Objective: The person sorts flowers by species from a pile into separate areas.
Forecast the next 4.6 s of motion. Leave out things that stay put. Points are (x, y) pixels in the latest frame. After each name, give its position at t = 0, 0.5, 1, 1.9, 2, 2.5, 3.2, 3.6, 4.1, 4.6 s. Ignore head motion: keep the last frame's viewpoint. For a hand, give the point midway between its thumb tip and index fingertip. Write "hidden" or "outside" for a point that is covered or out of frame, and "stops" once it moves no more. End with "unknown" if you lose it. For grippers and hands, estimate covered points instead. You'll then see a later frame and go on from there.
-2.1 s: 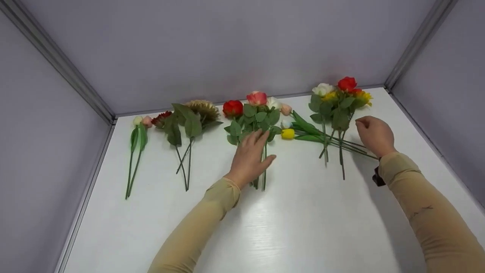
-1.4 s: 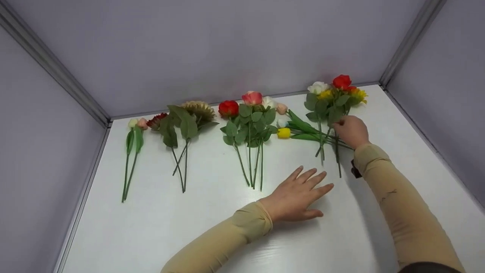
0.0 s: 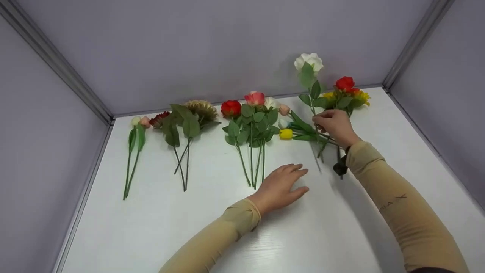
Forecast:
white rose: (311, 97) (294, 101) (274, 105) (255, 113) (250, 116) (241, 122) stops
left hand: (307, 177) (283, 159) (275, 164) (259, 162) (255, 160) (248, 157) (248, 158) (254, 149) (301, 179) (331, 195)
right hand: (312, 118) (289, 127) (273, 136) (259, 138) (260, 137) (268, 147) (277, 151) (296, 144) (347, 136) (358, 145)

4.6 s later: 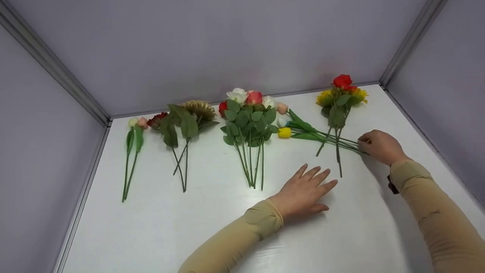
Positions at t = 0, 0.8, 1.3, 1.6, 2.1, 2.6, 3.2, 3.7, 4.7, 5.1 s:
white and blue tulip: (308, 130) (311, 129) (315, 117) (295, 112) (248, 117) (241, 118) (173, 128) (119, 148) (124, 151) (126, 149)
left hand: (331, 193) (329, 194) (314, 171) (289, 146) (255, 134) (251, 142) (181, 147) (125, 164) (128, 167) (130, 166)
right hand: (357, 142) (361, 143) (359, 143) (321, 149) (268, 164) (258, 169) (231, 177) (204, 190) (210, 193) (213, 192)

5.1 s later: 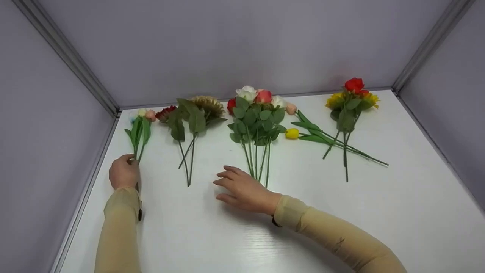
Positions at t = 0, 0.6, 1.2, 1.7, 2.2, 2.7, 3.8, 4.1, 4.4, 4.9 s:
pink tulip: (316, 127) (316, 127) (316, 127) (316, 127) (317, 129) (321, 122) (258, 125) stops
left hand: (136, 157) (136, 150) (242, 152) (319, 200) (327, 202) (313, 184) (264, 144) (263, 146) (261, 147) (256, 147)
right hand: (217, 188) (242, 172) (335, 137) (353, 148) (356, 150) (353, 154) (271, 174) (268, 176) (262, 178) (256, 179)

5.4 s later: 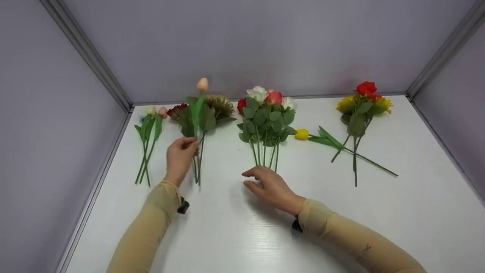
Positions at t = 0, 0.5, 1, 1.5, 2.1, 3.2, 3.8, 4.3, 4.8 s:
pink tulip: (197, 124) (143, 134) (147, 138) stops
yellow tulip: (334, 144) (334, 144) (334, 144) (334, 144) (334, 144) (334, 144) (335, 144) (335, 140) (321, 125)
left hand: (199, 140) (144, 147) (147, 149) (150, 143) (230, 148) (334, 205) (333, 207) (327, 201) (306, 167)
right hand: (244, 178) (220, 187) (222, 191) (226, 189) (296, 152) (374, 166) (374, 167) (373, 165) (334, 163)

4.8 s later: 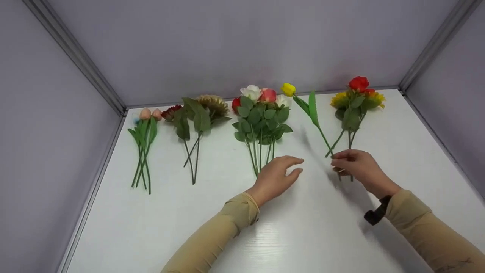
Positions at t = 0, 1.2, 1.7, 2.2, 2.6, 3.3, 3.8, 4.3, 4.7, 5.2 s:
yellow tulip: (315, 121) (255, 129) (181, 127) (139, 138) (141, 141) stops
left hand: (302, 164) (257, 145) (186, 140) (148, 149) (150, 152) (152, 146) (207, 141) (276, 175) (310, 194) (322, 198)
right hand: (330, 158) (262, 173) (233, 182) (222, 186) (226, 185) (229, 185) (276, 148) (329, 132) (339, 129) (347, 136)

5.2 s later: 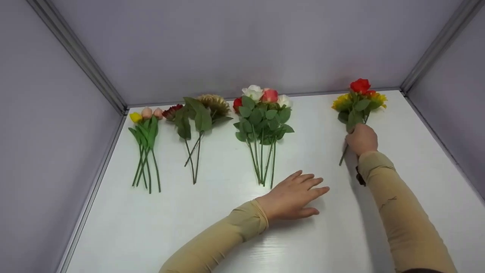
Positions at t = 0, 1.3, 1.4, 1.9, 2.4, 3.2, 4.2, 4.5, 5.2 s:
red rose: (355, 113) (352, 102) (344, 103) (303, 115) (300, 119) (281, 117) (276, 128) stops
left hand: (323, 198) (309, 173) (305, 169) (292, 169) (288, 174) (261, 165) (257, 168) (260, 167) (267, 167)
right hand: (349, 137) (340, 123) (332, 125) (297, 141) (295, 138) (288, 136) (301, 140) (302, 142) (303, 145)

